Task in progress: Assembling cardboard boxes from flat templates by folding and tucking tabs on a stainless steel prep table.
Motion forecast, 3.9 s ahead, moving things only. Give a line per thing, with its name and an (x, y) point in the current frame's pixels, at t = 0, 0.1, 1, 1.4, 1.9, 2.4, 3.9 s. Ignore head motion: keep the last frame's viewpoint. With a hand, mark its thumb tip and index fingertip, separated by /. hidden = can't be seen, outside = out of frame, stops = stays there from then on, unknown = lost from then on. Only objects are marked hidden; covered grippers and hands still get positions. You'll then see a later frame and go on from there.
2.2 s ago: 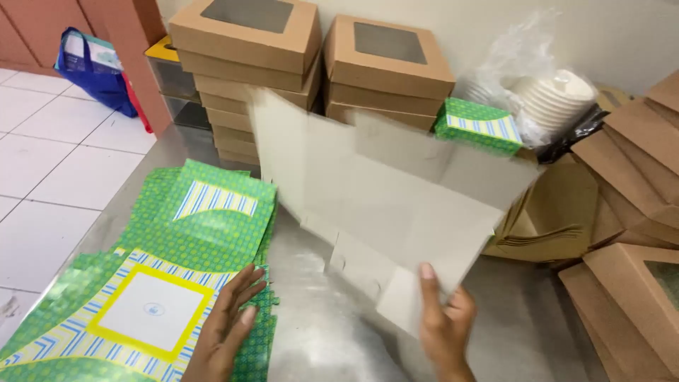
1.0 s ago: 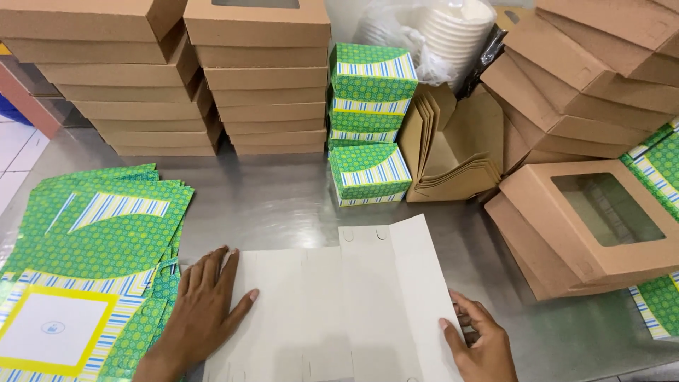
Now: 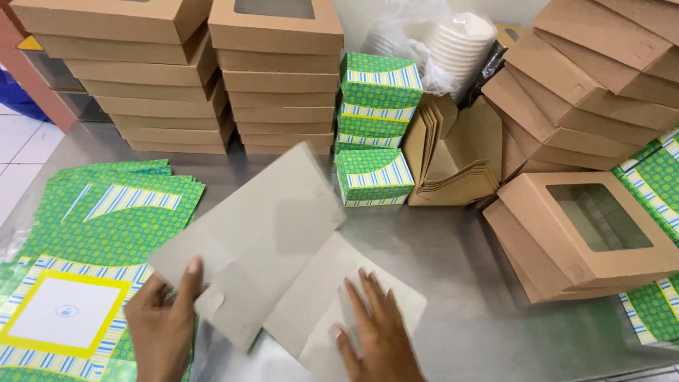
green patterned box template with gray back: (289, 271) (278, 287) (290, 266) (298, 259) stops
left hand: (196, 264)/(199, 270) (183, 297)/(174, 300) (320, 315)/(295, 248) (340, 305)/(313, 231) (338, 299)/(314, 232) (334, 295)/(313, 233) (326, 348)/(306, 278)
right hand: (337, 329)/(347, 282) (323, 336)/(341, 291) (344, 284)/(344, 250) (339, 281)/(341, 243) (375, 308)/(379, 270) (398, 287)/(408, 256) (417, 305)/(422, 272)

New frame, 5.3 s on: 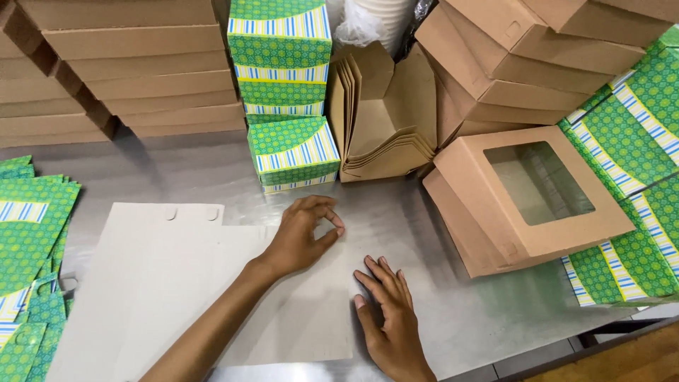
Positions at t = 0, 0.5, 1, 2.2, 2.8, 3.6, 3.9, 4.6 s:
green patterned box template with gray back: (207, 292) (198, 300) (175, 300) (170, 302) (169, 302) (169, 310) (169, 311) (155, 314)
left hand: (339, 231)/(341, 229) (310, 287)/(312, 260) (319, 336)/(321, 265) (317, 332)/(314, 265) (318, 333)/(312, 264) (316, 335)/(312, 266) (315, 336)/(311, 266) (315, 336)/(296, 251)
right hand: (358, 297)/(352, 272) (355, 299)/(354, 307) (322, 331)/(317, 289) (327, 251)/(353, 211) (329, 331)/(359, 270) (325, 255)/(358, 212) (325, 250)/(351, 212) (325, 337)/(328, 275)

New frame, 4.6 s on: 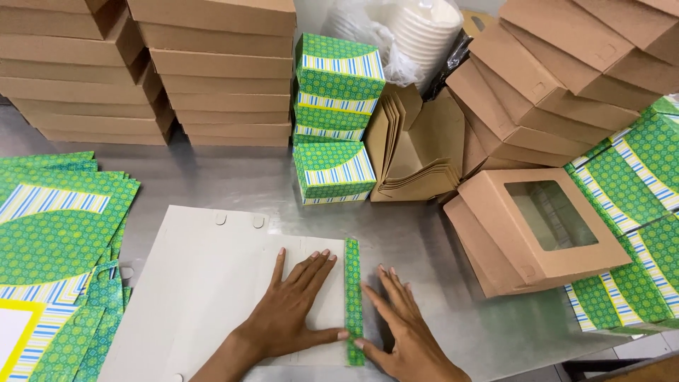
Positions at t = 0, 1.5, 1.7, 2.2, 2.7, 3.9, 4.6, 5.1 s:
green patterned box template with gray back: (233, 297) (238, 312) (266, 327) (253, 312) (265, 307) (262, 306) stops
left hand: (350, 337)/(336, 257) (148, 331)/(143, 303) (174, 352)/(170, 313) (244, 249)/(246, 212) (372, 355)/(379, 295) (367, 366)/(372, 290) (375, 362)/(364, 288) (375, 362)/(364, 288)
right hand: (355, 341)/(361, 282) (423, 291)/(430, 281) (422, 285)/(424, 271) (381, 290)/(382, 278) (389, 285)/(384, 285) (374, 314)/(395, 273) (367, 258)/(391, 231) (370, 317)/(394, 268)

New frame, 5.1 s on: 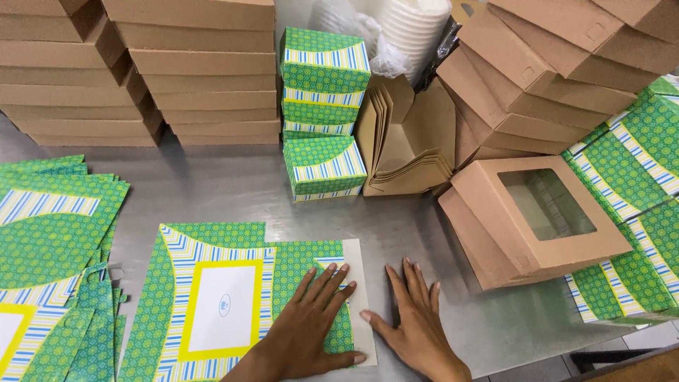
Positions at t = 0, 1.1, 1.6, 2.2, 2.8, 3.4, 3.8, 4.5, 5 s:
green patterned box template with gray back: (250, 305) (250, 306) (251, 305) (252, 306) (250, 303) (283, 298) (225, 294) (214, 262) (215, 264)
left hand: (368, 359)/(357, 284) (367, 360)/(357, 285) (367, 361)/(354, 284) (368, 359)/(354, 278) outside/(312, 315) outside/(226, 346) (122, 314)/(141, 291) (242, 192)/(248, 191) (285, 299)/(268, 242)
right hand: (365, 313)/(389, 264) (360, 256)/(389, 225) (367, 307)/(391, 263) (366, 309)/(385, 263) (375, 319)/(362, 315) (393, 319)/(405, 284) (397, 329)/(383, 291) (274, 355)/(289, 363) (281, 340)/(280, 339)

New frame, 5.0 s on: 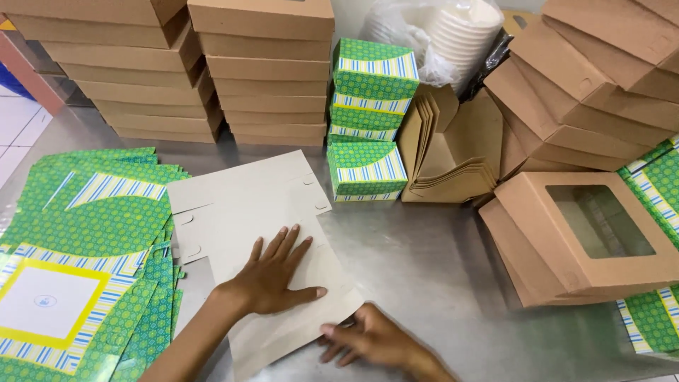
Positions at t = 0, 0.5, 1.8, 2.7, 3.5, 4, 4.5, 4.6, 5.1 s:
left hand: (325, 292)/(309, 238) (330, 308)/(312, 228) (324, 331)/(316, 240) (321, 333)/(317, 238) (321, 333)/(317, 239) (320, 327)/(297, 256) (219, 372)/(242, 349) outside/(241, 344) (250, 367)/(231, 366)
right hand: (320, 329)/(317, 330) (350, 305)/(344, 310) (321, 335)/(310, 272) (331, 331)/(312, 266) (328, 317)/(312, 267) (330, 335)/(312, 266) (329, 333)/(280, 290) (328, 338)/(268, 301) (319, 335)/(260, 306)

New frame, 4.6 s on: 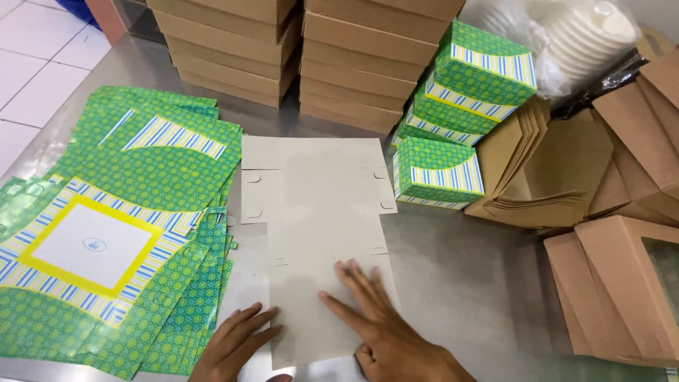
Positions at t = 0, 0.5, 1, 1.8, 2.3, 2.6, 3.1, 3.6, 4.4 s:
left hand: (290, 376)/(280, 328) (292, 357)/(271, 351) (304, 360)/(307, 346) (307, 352)/(329, 266) (310, 372)/(335, 264) (309, 356)/(331, 265) (304, 340)/(326, 271) (310, 364)/(328, 259) (315, 342)/(335, 266)
right hand: (371, 343)/(322, 295) (363, 338)/(311, 298) (359, 332)/(322, 316) (332, 360)/(312, 341) (331, 356)/(310, 340) (331, 357)/(313, 340) (331, 357)/(312, 340) (332, 356)/(312, 340) (373, 331)/(341, 319)

